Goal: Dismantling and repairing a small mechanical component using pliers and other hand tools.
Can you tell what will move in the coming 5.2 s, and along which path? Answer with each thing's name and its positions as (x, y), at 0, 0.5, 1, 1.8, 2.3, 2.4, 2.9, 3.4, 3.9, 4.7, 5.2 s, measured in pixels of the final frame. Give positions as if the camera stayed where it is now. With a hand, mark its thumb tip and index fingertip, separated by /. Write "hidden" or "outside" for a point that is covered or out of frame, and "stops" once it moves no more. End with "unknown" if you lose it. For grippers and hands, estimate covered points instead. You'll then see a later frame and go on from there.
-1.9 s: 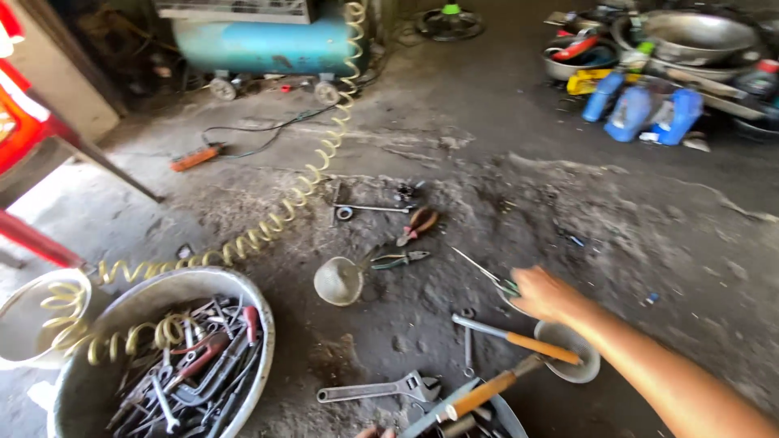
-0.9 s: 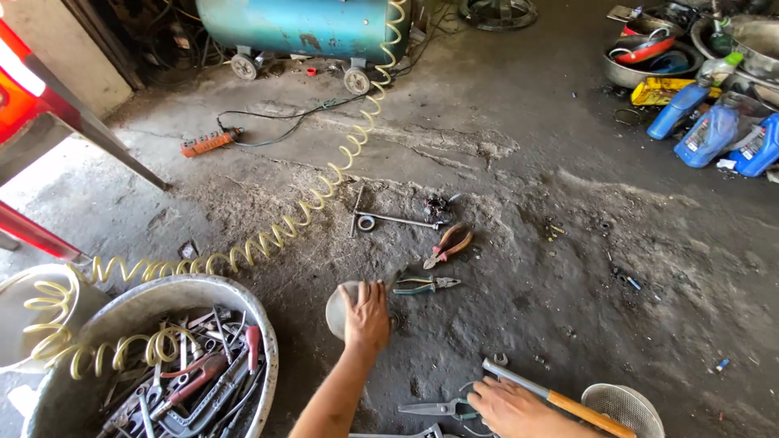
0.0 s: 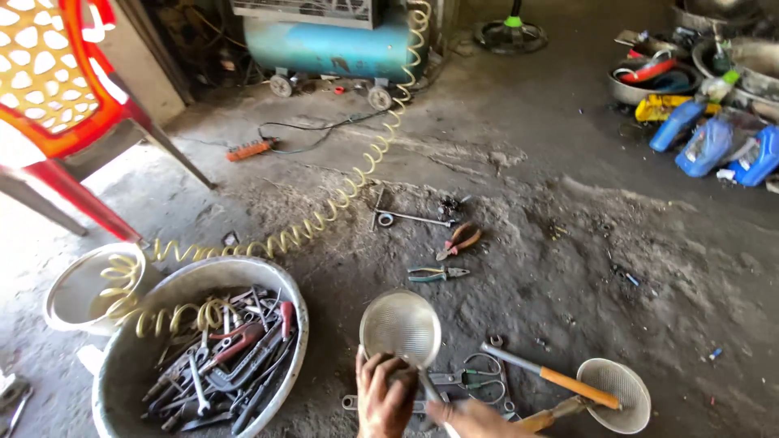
mesh strainer with short metal stem: (400, 330) (391, 374) (373, 410) (383, 408) (384, 411) (380, 410) (384, 395) (393, 390) (390, 383) (383, 387) (389, 401)
left hand: (416, 378)/(411, 371) (323, 367)/(311, 336) (337, 394)/(357, 365) (339, 390)/(373, 357) (342, 391)/(375, 361) (341, 392)/(374, 361) (350, 387)/(377, 351) (375, 391)/(379, 348) (364, 386)/(378, 345) (344, 380)/(377, 348) (340, 367)/(397, 364)
right hand: (439, 405)/(436, 424) (462, 416)/(463, 405) (450, 437)/(447, 423) outside outside outside outside outside/(430, 435) (438, 433)/(433, 418) outside outside/(438, 415)

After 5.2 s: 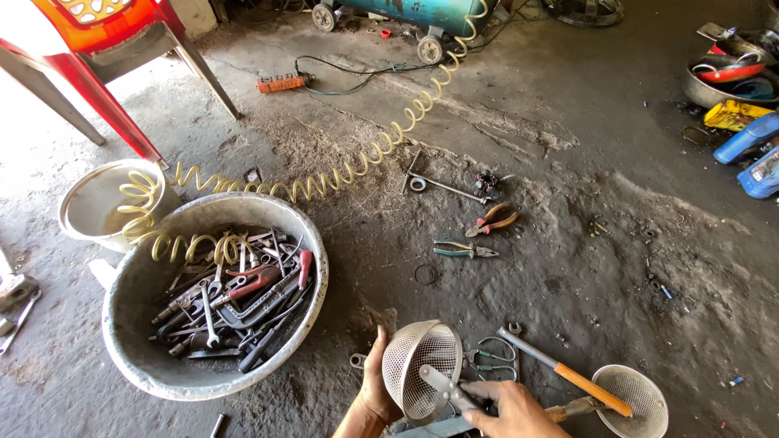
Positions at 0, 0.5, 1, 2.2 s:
mesh strainer with short metal stem: (421, 367) (422, 383) (421, 384) (421, 279)
left hand: (376, 327)/(432, 333) (390, 346)/(437, 333) (390, 354)/(435, 337) (397, 269)/(408, 272)
right hand: (472, 416)/(463, 388) (471, 413)/(466, 402) (465, 412)/(461, 390) (583, 380)/(570, 367)

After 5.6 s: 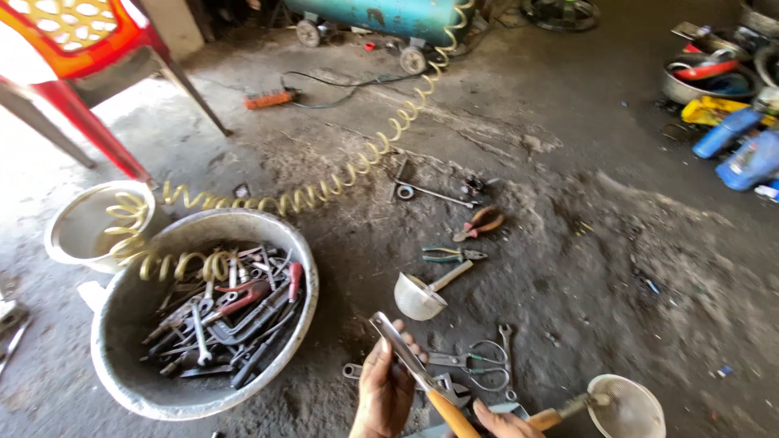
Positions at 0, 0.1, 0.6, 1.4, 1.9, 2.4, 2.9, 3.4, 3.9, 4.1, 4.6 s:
wooden handle with metal shank: (432, 392) (431, 385) (491, 280) (506, 291) (474, 344) (463, 351) (470, 364) (486, 382) (472, 368) (470, 371) (458, 392)
left hand: (388, 344)/(402, 327) (386, 338)/(400, 322) (482, 369)/(482, 359) (501, 437)/(488, 415) (453, 340)/(467, 331) (439, 336)/(460, 326) (433, 331)/(459, 337) (467, 351)/(475, 351) (435, 340)/(452, 325) (422, 335)/(451, 320) (401, 323)/(420, 363)
right hand: (478, 428)/(474, 421) (482, 386)/(472, 390) (526, 311)/(510, 331) (521, 339)/(510, 338) (495, 396)/(477, 377) (491, 383)/(479, 397) (486, 402)/(485, 386) (483, 417)/(492, 416) (491, 403)/(503, 383) (492, 411)/(499, 383) (483, 426)/(485, 401)

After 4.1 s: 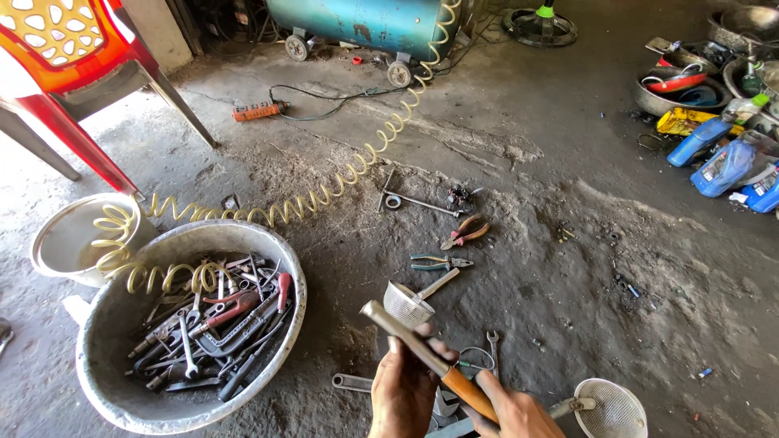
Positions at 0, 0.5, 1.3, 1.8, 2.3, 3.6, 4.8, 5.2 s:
wooden handle with metal shank: (449, 374) (439, 395) (434, 407) (443, 354) (457, 345) (464, 384) (461, 383) (456, 381)
left hand: (400, 338)/(429, 323) (380, 327)/(398, 366) (380, 339)/(388, 372) (386, 330)/(426, 332) (455, 357)/(467, 368) (451, 385)/(457, 358) (446, 372)/(457, 347) (435, 359)/(447, 337)
right hand: (472, 414)/(479, 385) (465, 429)/(467, 404) (462, 436)/(468, 416) (450, 355)/(451, 397) (471, 345)/(468, 393) (491, 415)/(482, 380) (479, 426)/(470, 401) (470, 427)/(472, 414)

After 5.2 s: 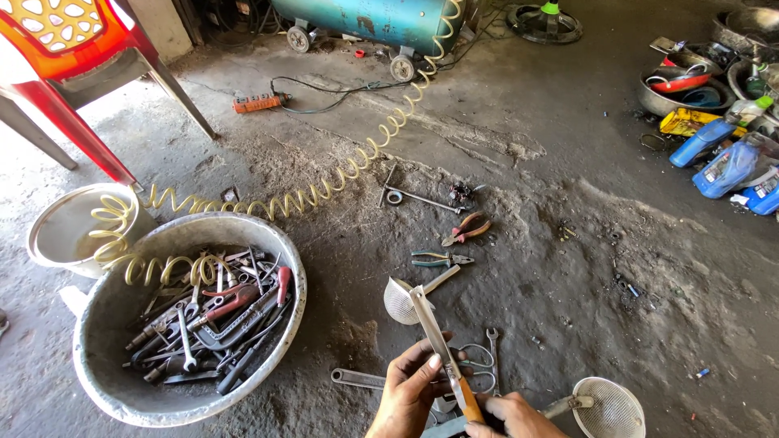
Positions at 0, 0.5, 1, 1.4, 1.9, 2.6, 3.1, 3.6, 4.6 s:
green-handled scissors: (465, 361) (465, 361) (465, 361) (465, 361) (451, 363) (449, 357) (451, 353) (453, 363) (435, 363)
wooden handle with metal shank: (458, 380) (444, 386) (438, 383) (361, 370) (353, 380) (325, 390) (342, 393) (372, 387) (369, 362)
left hand: (437, 357)/(449, 335) (416, 338)/(431, 330) (413, 338)/(425, 326) (360, 325)/(371, 323) (357, 335)/(366, 343) (331, 337)/(334, 340) (349, 342)/(353, 348) (379, 347)/(386, 354) (377, 327)/(383, 337)
right hand: (470, 426)/(473, 413) (456, 429)/(447, 403) (446, 424)/(443, 400) (451, 372)/(457, 365) (464, 404)/(468, 391) (477, 368)/(482, 357) (466, 386)/(471, 375) (483, 381)/(476, 373) (481, 300)/(478, 296)

